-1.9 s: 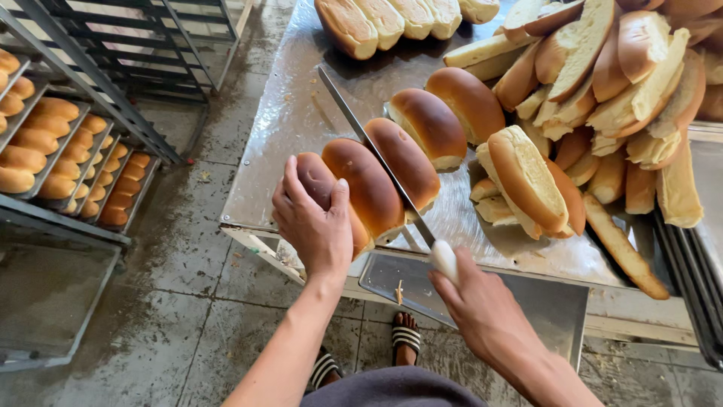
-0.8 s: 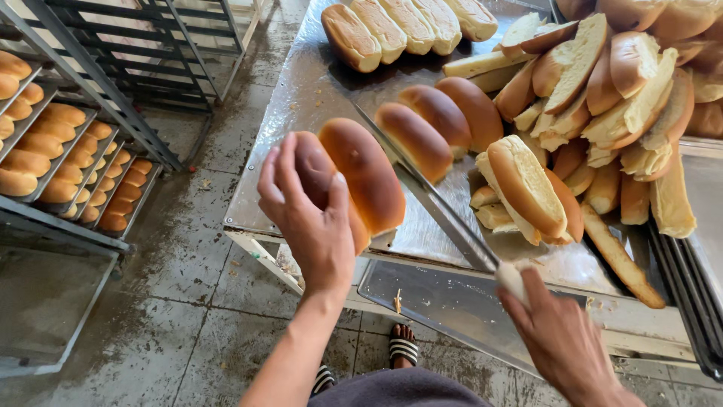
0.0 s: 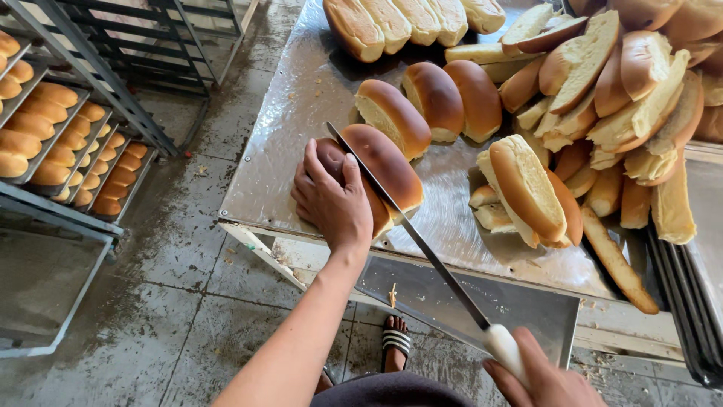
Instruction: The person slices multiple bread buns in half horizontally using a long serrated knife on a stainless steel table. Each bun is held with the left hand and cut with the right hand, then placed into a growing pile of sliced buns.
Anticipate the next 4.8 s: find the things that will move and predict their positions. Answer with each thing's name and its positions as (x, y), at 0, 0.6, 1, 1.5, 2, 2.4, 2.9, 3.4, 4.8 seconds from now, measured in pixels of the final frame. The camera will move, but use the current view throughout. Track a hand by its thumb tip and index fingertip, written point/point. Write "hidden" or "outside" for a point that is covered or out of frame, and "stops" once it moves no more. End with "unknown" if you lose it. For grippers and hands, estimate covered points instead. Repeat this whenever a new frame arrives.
long serrated knife with white handle: (435, 260) (436, 275) (395, 225) (409, 229) (393, 232) (407, 254) (368, 220) (355, 212) (427, 282)
left hand: (351, 159)/(310, 142) (352, 162)/(307, 145) (353, 166)/(303, 131) (328, 160)/(298, 149) (327, 163)/(300, 150) (327, 165)/(300, 150) (327, 166)/(302, 152) (326, 167)/(299, 150) (311, 164)/(292, 154)
right hand: (485, 362)/(504, 332) (475, 358)/(491, 331) (440, 306)/(455, 289) (475, 355)/(492, 331) (459, 336)/(474, 313) (458, 350)/(471, 323) (430, 316)/(444, 307) (415, 303)/(430, 298) (506, 401)/(521, 354)

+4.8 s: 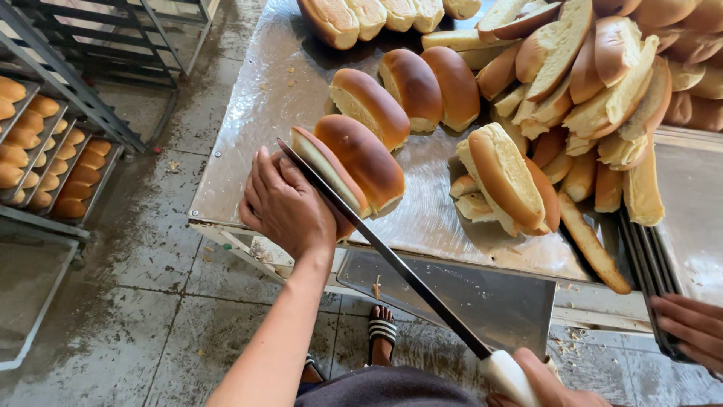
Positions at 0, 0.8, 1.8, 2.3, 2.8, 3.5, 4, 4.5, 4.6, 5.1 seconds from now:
long serrated knife with white handle: (409, 277) (391, 269) (429, 159) (495, 135) (488, 168) (408, 228) (404, 234) (408, 245) (415, 254) (388, 239)
dark-topped bread bun: (319, 187) (319, 188) (309, 181) (286, 122) (532, 43) stops
dark-topped bread bun: (361, 162) (361, 162) (361, 162) (361, 162) (370, 167) (346, 181) (340, 183) stops
left hand: (284, 161)/(263, 150) (283, 162)/(262, 150) (374, 204)/(303, 129) (326, 136)/(265, 90) (379, 116)/(323, 94) (331, 140)/(300, 127) (324, 143)/(294, 131) (324, 145)/(294, 130) (323, 145)/(293, 130) (325, 145)/(284, 132)
right hand: (488, 392)/(502, 345) (461, 377)/(466, 325) (493, 301)/(486, 280) (528, 286)/(521, 274) (530, 312)/(532, 297) (483, 340)/(487, 315) (468, 336)/(478, 308) (467, 341)/(473, 307) (476, 354)/(482, 322) (448, 337)/(456, 309)

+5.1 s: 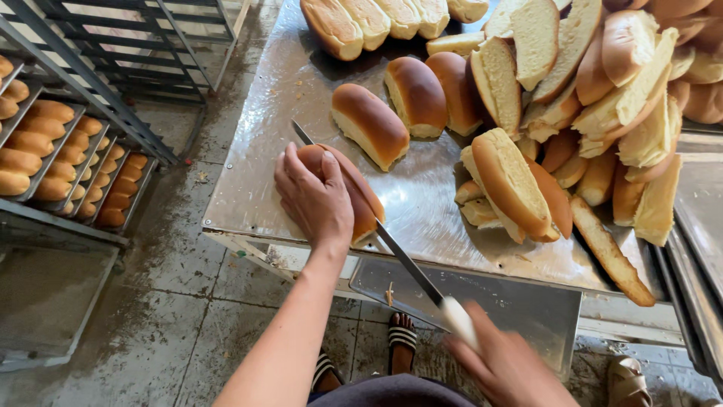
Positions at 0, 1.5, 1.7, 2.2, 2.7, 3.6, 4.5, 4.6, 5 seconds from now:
long serrated knife with white handle: (393, 245) (422, 249) (427, 265) (350, 192) (376, 229) (460, 145) (566, 132) (539, 152) (435, 199)
dark-topped bread bun: (341, 192) (343, 189) (348, 186) (350, 185) (349, 185) (350, 173) (450, 57) stops
dark-topped bread bun: (371, 125) (371, 125) (371, 125) (371, 125) (371, 125) (371, 125) (375, 129) (373, 129) (355, 184)
left hand: (328, 156)/(290, 145) (306, 153)/(276, 143) (308, 159)/(284, 143) (313, 157)/(290, 144) (314, 158)/(291, 145) (420, 201)/(400, 152) (402, 92)/(348, 61) (394, 107)/(343, 71) (351, 153)/(307, 138)
right hand: (453, 343)/(463, 314) (501, 363)/(514, 335) (518, 385)/(534, 359) (402, 272)/(421, 268) (434, 314)/(449, 303) (488, 268)/(491, 269) (560, 272)/(558, 252) (540, 281)/(538, 256) (496, 328)/(503, 319)

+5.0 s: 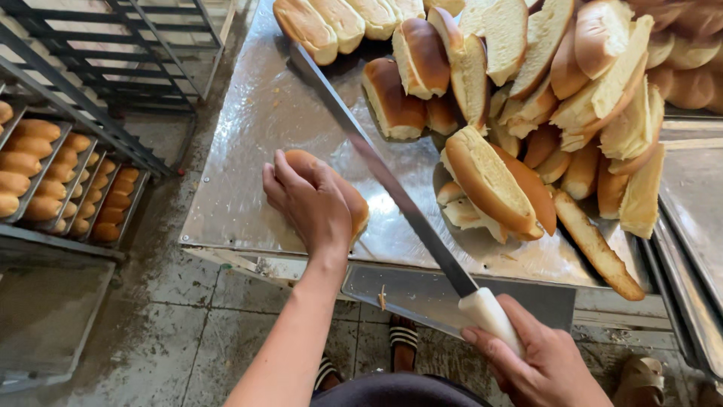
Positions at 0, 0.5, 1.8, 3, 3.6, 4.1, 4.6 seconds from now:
long serrated knife with white handle: (407, 206) (402, 251) (389, 259) (383, 261) (389, 266) (353, 244) (439, 147)
dark-topped bread bun: (325, 194) (319, 201) (324, 200) (318, 202) (317, 200) (319, 199) (338, 177)
left hand: (317, 164)/(272, 151) (298, 164)/(275, 153) (314, 167)/(277, 169) (276, 176)/(261, 165) (277, 176)/(258, 164) (275, 176)/(255, 165) (365, 160)/(311, 106)
right hand: (471, 335)/(479, 324) (483, 368)/(493, 333) (436, 340)/(449, 321) (451, 366)/(463, 331) (458, 370)/(466, 341) (406, 327)/(416, 311) (472, 272)/(476, 274)

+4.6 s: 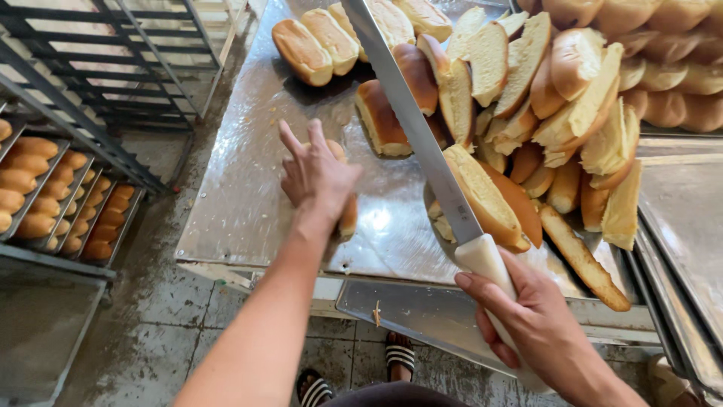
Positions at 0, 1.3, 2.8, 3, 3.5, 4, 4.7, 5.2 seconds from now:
long serrated knife with white handle: (432, 158) (401, 194) (405, 264) (353, 220) (386, 264) (404, 284) (412, 268) (435, 250)
dark-topped bread bun: (336, 187) (467, 34) stops
dark-topped bread bun: (384, 118) (318, 194) (319, 196) (319, 194) (320, 196) (320, 200) (314, 214) (309, 219)
cut slice of bun: hidden hidden hidden hidden hidden hidden (332, 188) (369, 160)
left hand: (362, 171)/(310, 119) (291, 153)/(273, 154) (301, 160)/(274, 153) (303, 164)/(275, 152) (313, 165)/(273, 164) (320, 174)/(289, 159) (305, 184)/(263, 162) (284, 186)/(262, 172)
right hand: (463, 279)/(467, 281) (457, 315)/(464, 295) (458, 360)/(466, 321) (418, 303)/(432, 299) (433, 352)/(444, 330) (453, 374)/(461, 345) (483, 383)/(495, 360) (493, 367)/(502, 342)

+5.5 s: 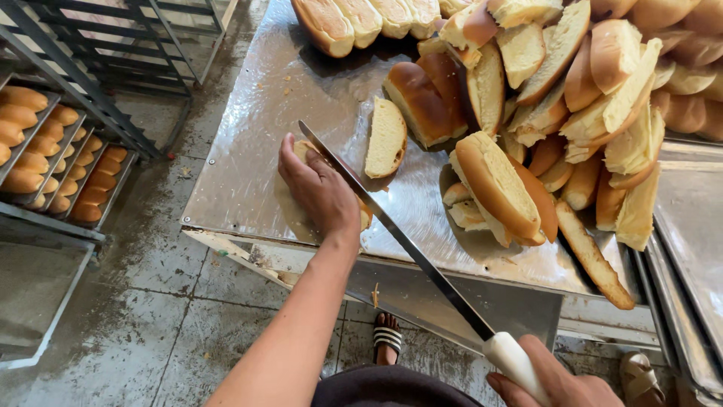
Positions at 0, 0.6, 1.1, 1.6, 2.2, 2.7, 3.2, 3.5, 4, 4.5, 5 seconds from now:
long serrated knife with white handle: (418, 258) (347, 182) (384, 236) (410, 272) (476, 150) (488, 148) (670, 129) (687, 136) (572, 96) (524, 114) (494, 158)
dark-topped bread bun: (330, 187) (333, 186) (335, 184) (341, 184) (310, 142) (355, 120) (569, 5) (517, 12) stops
cut slice of bun: (385, 138) (385, 138) (385, 138) (385, 138) (385, 138) (388, 104) outside (502, 8) stops
pale golden bread bun: hidden hidden hidden hidden hidden hidden hidden (433, 38) (445, 25) (401, 61) (345, 20)
left hand: (306, 151)/(286, 133) (313, 153)/(295, 137) (314, 152)/(299, 138) (316, 150)/(296, 133) (345, 151)/(318, 120) (401, 153)/(367, 85) outside (418, 43)/(415, 46) (459, 59)/(447, 51) (431, 56)/(381, 31) (352, 13)/(352, 17)
right hand: (496, 382)/(511, 352) (398, 276)/(413, 270) (438, 334)/(453, 316) (453, 361)/(463, 334) (488, 278)/(487, 267) (499, 282)/(500, 253) (620, 230)/(608, 235) (631, 242)/(618, 237) (545, 216)/(544, 206) (515, 237)/(517, 224) (515, 299)/(520, 273)

